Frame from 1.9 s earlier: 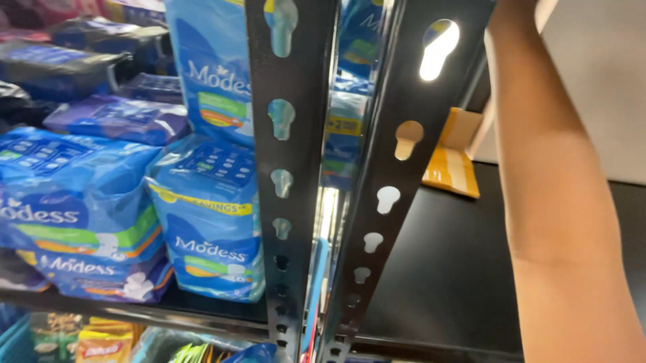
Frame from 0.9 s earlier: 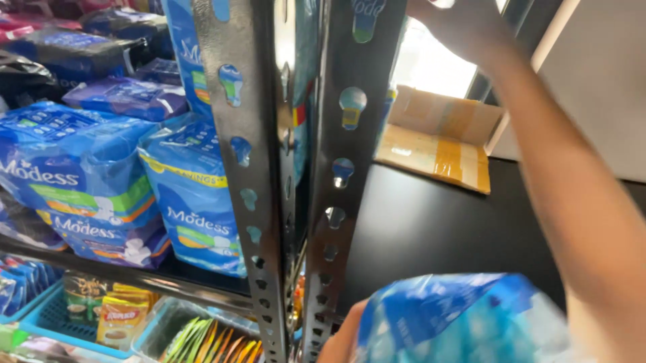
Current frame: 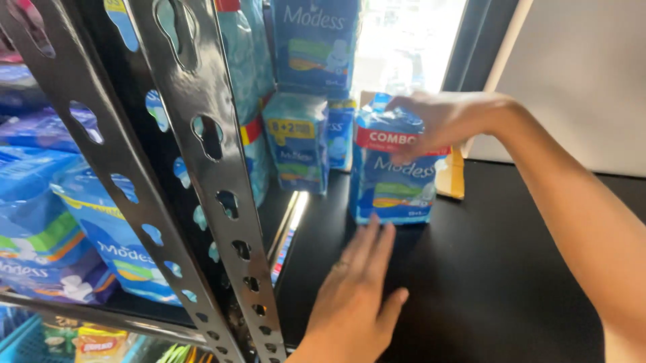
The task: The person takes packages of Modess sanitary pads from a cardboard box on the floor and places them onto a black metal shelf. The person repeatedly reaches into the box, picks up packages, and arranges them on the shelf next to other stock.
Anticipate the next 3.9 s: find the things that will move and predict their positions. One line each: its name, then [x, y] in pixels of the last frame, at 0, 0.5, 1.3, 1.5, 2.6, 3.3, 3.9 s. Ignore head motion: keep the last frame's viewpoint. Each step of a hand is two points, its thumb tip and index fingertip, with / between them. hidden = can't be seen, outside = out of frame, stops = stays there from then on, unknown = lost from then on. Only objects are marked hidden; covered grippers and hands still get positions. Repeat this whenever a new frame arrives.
blue Modess combo pack with red band: [397, 161] [387, 147] [375, 157] [312, 134] [346, 159] stops
blue Modess 8+2 pack: [298, 143] [288, 159] [324, 213] [341, 211] [279, 166] [329, 204] [329, 204]
left hand: [405, 294]/[385, 225] [361, 269]/[360, 236] [338, 262]/[325, 202] [330, 271]/[326, 209] [363, 264]/[337, 214] [438, 330]/[446, 323] outside
right hand: [390, 156]/[387, 100] [276, 174]/[265, 107] [375, 172]/[341, 104] [325, 145]/[298, 73] [276, 170]/[252, 96] [414, 207]/[422, 154] outside

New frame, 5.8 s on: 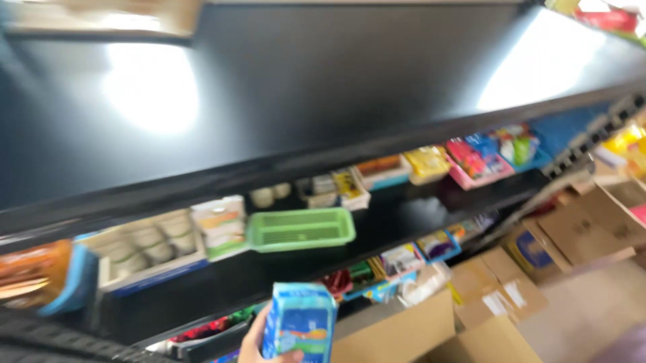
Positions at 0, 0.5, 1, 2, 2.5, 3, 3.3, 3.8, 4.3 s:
blue Modess 8+2 pack: hidden [374, 253] outside outside hidden hidden hidden hidden hidden
blue Modess 8+2 pack: [300, 325] outside outside outside outside outside [89, 109] outside outside
left hand: [301, 350]/[285, 299] outside/[20, 322] outside outside outside outside outside unknown

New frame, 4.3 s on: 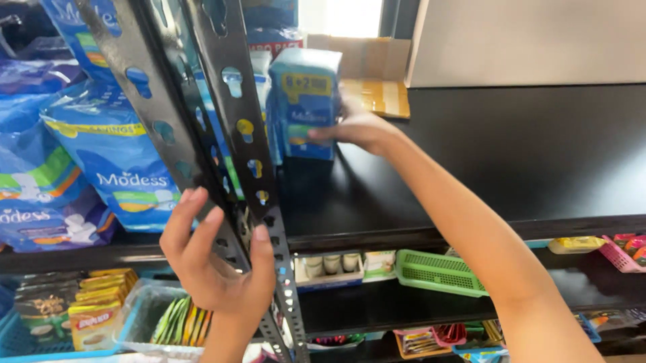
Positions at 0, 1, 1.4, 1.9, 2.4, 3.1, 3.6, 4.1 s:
blue Modess 8+2 pack: [306, 104] hidden hidden hidden hidden hidden hidden [324, 90]
blue Modess 8+2 pack: hidden outside outside outside outside outside [550, 350] [480, 316]
left hand: [256, 225]/[213, 214] [460, 357]/[468, 346] outside outside outside outside outside/[480, 348] [445, 344]/[444, 306]
right hand: [313, 132]/[333, 81] [574, 361]/[565, 346] outside outside outside outside outside outside

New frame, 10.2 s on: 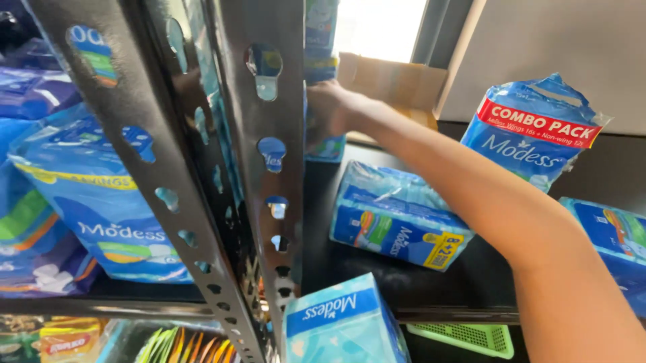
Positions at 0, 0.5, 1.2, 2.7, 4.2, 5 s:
blue Modess 8+2 pack: [402, 217] [402, 217] [402, 217] [402, 217] [317, 146] [296, 119]
blue Modess 8+2 pack: [323, 136] [311, 150] [311, 150] [311, 150] hidden hidden
blue Modess 8+2 pack: hidden [362, 317] [312, 111] [311, 51] stops
blue Modess 8+2 pack: [611, 242] [611, 242] [611, 242] [611, 242] [611, 242] [572, 218]
right hand: [316, 124]/[321, 96] outside/[312, 251] [282, 90]/[269, 61] outside [297, 131]/[279, 55] [595, 266]/[559, 182]

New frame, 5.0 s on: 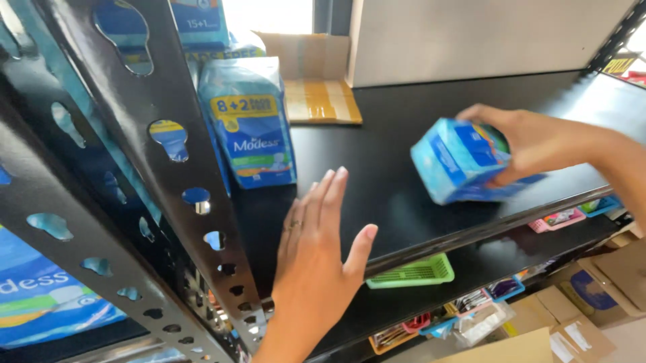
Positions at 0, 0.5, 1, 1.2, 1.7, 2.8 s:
blue Modess 8+2 pack: [249, 123] [249, 123] [249, 123] [249, 123] [225, 112] hidden
blue Modess 8+2 pack: [472, 161] [315, 148] [223, 137] [83, 183] [73, 187] hidden
left hand: [368, 229]/[340, 176] [318, 223]/[236, 152] [327, 242]/[347, 233] [321, 246]/[301, 224] [309, 234]/[249, 189] outside
right hand: [492, 197]/[458, 133] [377, 159]/[425, 1] [228, 178]/[216, 50] [212, 198]/[159, 80] [246, 159]/[248, 75] outside

